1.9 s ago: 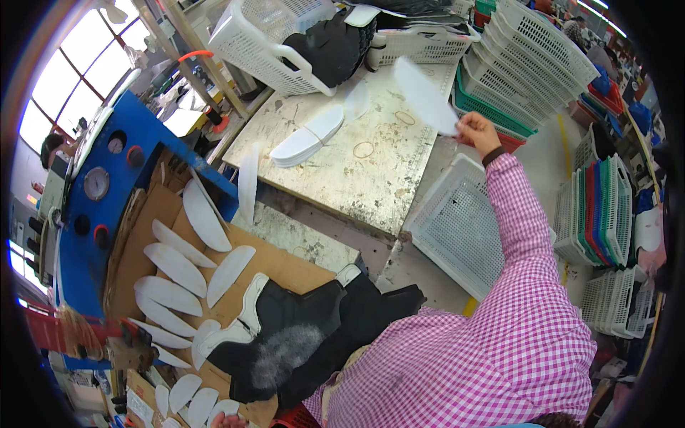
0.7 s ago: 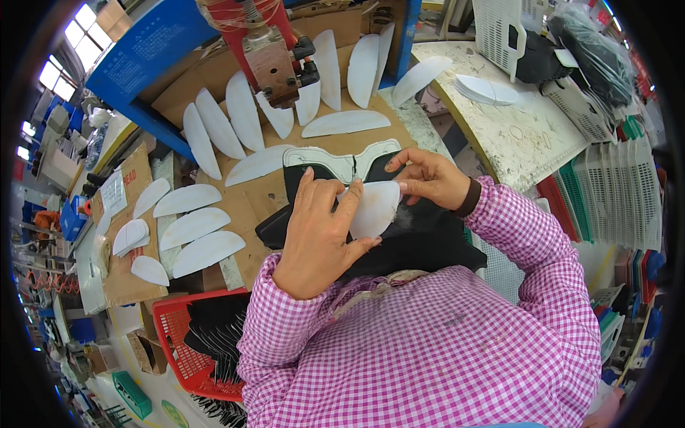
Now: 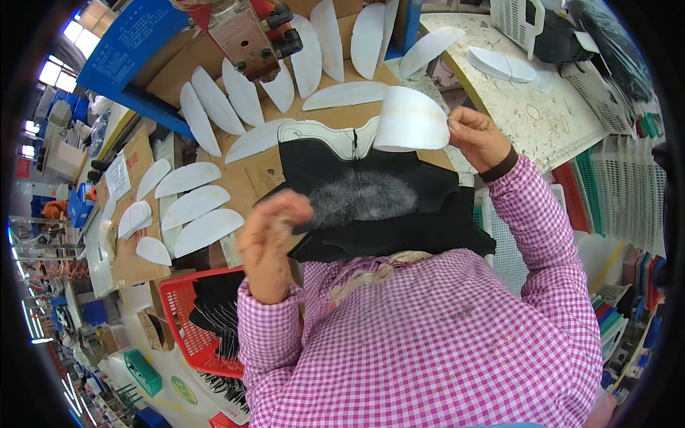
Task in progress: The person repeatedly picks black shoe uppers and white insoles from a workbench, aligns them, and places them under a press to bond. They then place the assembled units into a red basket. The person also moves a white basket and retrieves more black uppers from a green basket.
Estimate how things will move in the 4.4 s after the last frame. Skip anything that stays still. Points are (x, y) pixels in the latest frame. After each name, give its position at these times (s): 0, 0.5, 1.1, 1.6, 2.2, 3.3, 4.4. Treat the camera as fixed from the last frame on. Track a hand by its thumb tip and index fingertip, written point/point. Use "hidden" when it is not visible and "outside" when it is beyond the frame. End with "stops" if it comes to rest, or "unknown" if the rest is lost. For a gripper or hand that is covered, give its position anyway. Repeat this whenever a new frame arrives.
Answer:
white half-moon insert: (411, 121) (410, 150) (407, 156) (407, 162) (351, 189) (339, 197) (340, 188)
black shoe upper with white trim: (359, 187) (360, 188) (335, 182) (337, 187) (330, 167) (328, 157) (332, 160)
left hand: (292, 227)/(290, 196) (350, 224)/(358, 217) (346, 214)/(353, 205) (353, 220)/(346, 215) (361, 218)/(344, 210) (369, 215)/(352, 209) (360, 193)/(346, 170)
right hand: (449, 126)/(443, 130) (440, 145)/(439, 151) (439, 161)/(434, 163) (442, 165)/(441, 166) (389, 203)/(388, 193) (371, 219)/(364, 202) (364, 217)/(356, 199)

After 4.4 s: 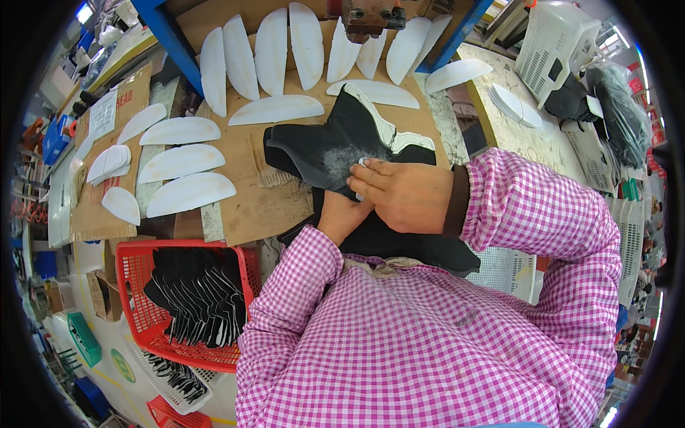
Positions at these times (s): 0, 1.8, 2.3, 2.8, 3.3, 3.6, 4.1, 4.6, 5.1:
white half-moon insert: (363, 177) (360, 183) (355, 179) (369, 190) (308, 192) (326, 167) (303, 191) (281, 202) (257, 178)
black shoe upper with white trim: (348, 150) (348, 155) (345, 153) (358, 157) (294, 164) (294, 148) (286, 163) (248, 194) (229, 161)
left hand: (372, 188)/(365, 162) (345, 179)/(329, 170) (343, 187)/(335, 165) (335, 207)/(326, 178) (260, 220)/(255, 207) (286, 242)/(285, 230) (278, 225)/(274, 212) (272, 221)/(256, 209) (194, 266)/(188, 253)
right hand: (381, 211)/(376, 191) (385, 212)/(375, 197) (372, 205)/(353, 192) (392, 213)/(380, 197) (332, 231)/(314, 191) (324, 172)/(317, 155) (324, 181)/(317, 169) (294, 194)/(283, 162) (273, 181)/(259, 151)

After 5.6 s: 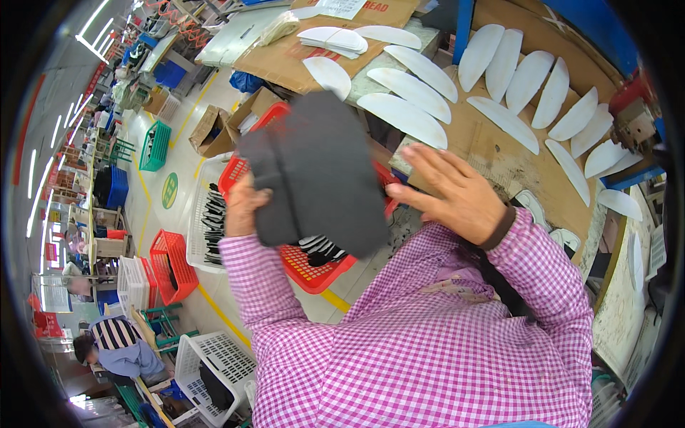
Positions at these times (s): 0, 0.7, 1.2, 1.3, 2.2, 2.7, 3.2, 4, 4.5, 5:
black shoe upper with white trim: (316, 177) (287, 210) hidden hidden hidden hidden hidden hidden hidden hidden
black shoe upper with white trim: (498, 273) (498, 273) (518, 260) (520, 262) (544, 239) (545, 172) (522, 117) (548, 140) (538, 144) (521, 150)
left hand: (267, 195)/(269, 165) (273, 188)/(269, 180) (408, 190)/(420, 175) (468, 228)/(485, 216) (520, 260)/(534, 234) (512, 174)/(517, 161) (461, 95)/(464, 90) (490, 93)/(493, 93) (486, 98)/(487, 96) (470, 117)/(469, 110)
right hand: (432, 201)/(396, 187) (541, 251)/(556, 217) (541, 256)/(558, 235) (546, 261)/(559, 246) (589, 191)/(592, 182) (604, 245)/(593, 225) (595, 173)/(590, 159) (607, 213)/(609, 200) (599, 213)/(600, 198) (593, 214)/(595, 201)

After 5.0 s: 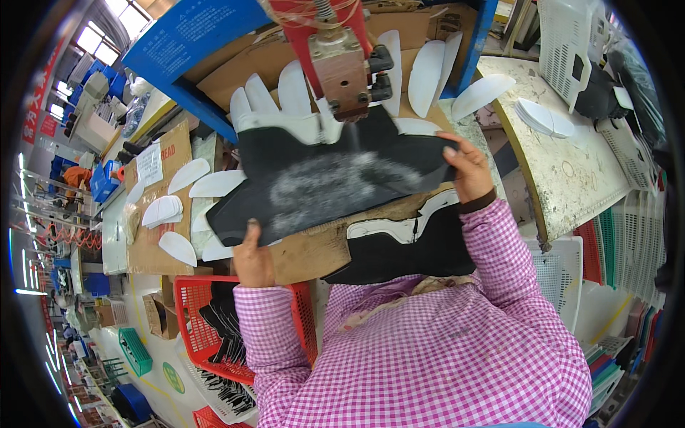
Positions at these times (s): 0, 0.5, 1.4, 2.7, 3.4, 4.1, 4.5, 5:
black shoe upper with white trim: (330, 180) (321, 167) (410, 138) (417, 238) stops
white half-moon insert: hidden hidden hidden (574, 130) (588, 160) (442, 197) (368, 226) (398, 218)
left hand: (257, 219)/(258, 205) (235, 204)/(243, 193) (316, 162)/(324, 156) (280, 233)/(287, 235) (270, 227)/(276, 223) (409, 288)/(370, 146) (358, 263)/(334, 199) (392, 235)/(383, 203)
right hand: (448, 152)/(441, 137) (429, 139)/(420, 126) (526, 145)/(520, 126) (572, 143)/(566, 127) (589, 178)/(590, 177) (495, 168)/(495, 163) (428, 188)/(429, 180) (417, 210)/(414, 197)

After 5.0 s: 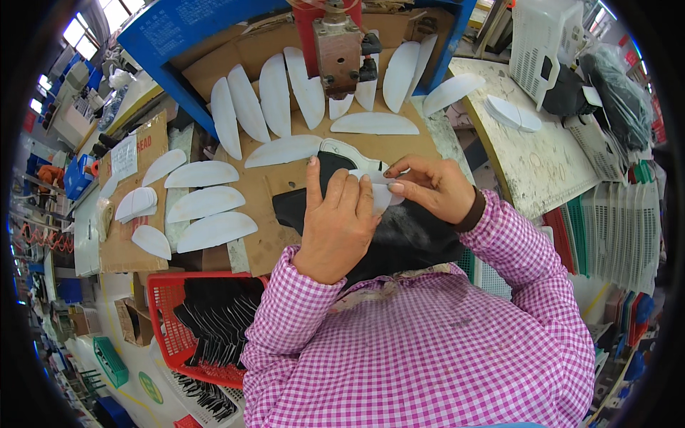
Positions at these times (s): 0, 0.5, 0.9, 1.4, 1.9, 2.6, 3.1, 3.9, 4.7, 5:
black shoe upper with white trim: (394, 223) (394, 223) (394, 223) (394, 223) (366, 212) (358, 197) (344, 183) (341, 183) (344, 185) (348, 184)
white half-moon insert: (379, 193) (378, 178) (421, 180) (413, 193) (410, 196) (411, 204) (373, 207) (366, 213) (361, 211) (363, 205)
left hand: (371, 214)/(363, 181) (378, 202)/(373, 177) (358, 251)/(361, 233) (365, 248)/(370, 245) (364, 247)/(368, 242) (369, 234)/(360, 215) (376, 234)/(362, 213) (380, 236)/(364, 213) (376, 222)/(367, 198) (372, 213)/(363, 195)
right hand: (395, 189)/(392, 178) (396, 192)/(395, 182) (449, 182)/(446, 182) (442, 199)/(440, 200) (440, 201)/(437, 201) (440, 201)/(440, 201) (405, 227)/(400, 214) (396, 236)/(394, 220) (392, 237)/(385, 222) (389, 236)/(381, 221)

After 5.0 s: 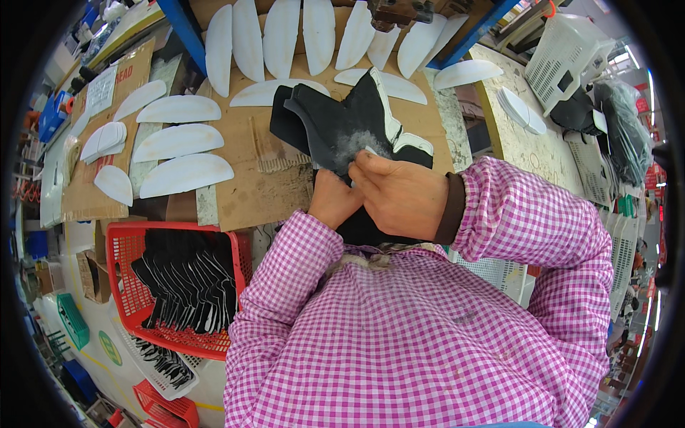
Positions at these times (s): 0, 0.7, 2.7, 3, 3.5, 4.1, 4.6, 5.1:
black shoe upper with white trim: (351, 137) (339, 133) (407, 182) (308, 153) (392, 141) (400, 142) (375, 137) (409, 138)
white half-moon insert: (365, 163) (352, 174) hidden (325, 181) (405, 167) (407, 169) (394, 168) (406, 165)
left hand: (369, 175)/(363, 153) (338, 169)/(326, 174) (360, 198)/(368, 172) (299, 180)/(300, 171) (372, 174)/(375, 166) (392, 186)/(383, 168) (395, 181)/(393, 161) (395, 177)/(384, 166)
right hand: (390, 203)/(382, 185) (381, 206)/(380, 198) (359, 240)/(353, 210) (407, 219)/(395, 201) (419, 169)/(414, 155) (407, 175)/(415, 153) (407, 176)/(423, 147) (414, 162)/(419, 146)

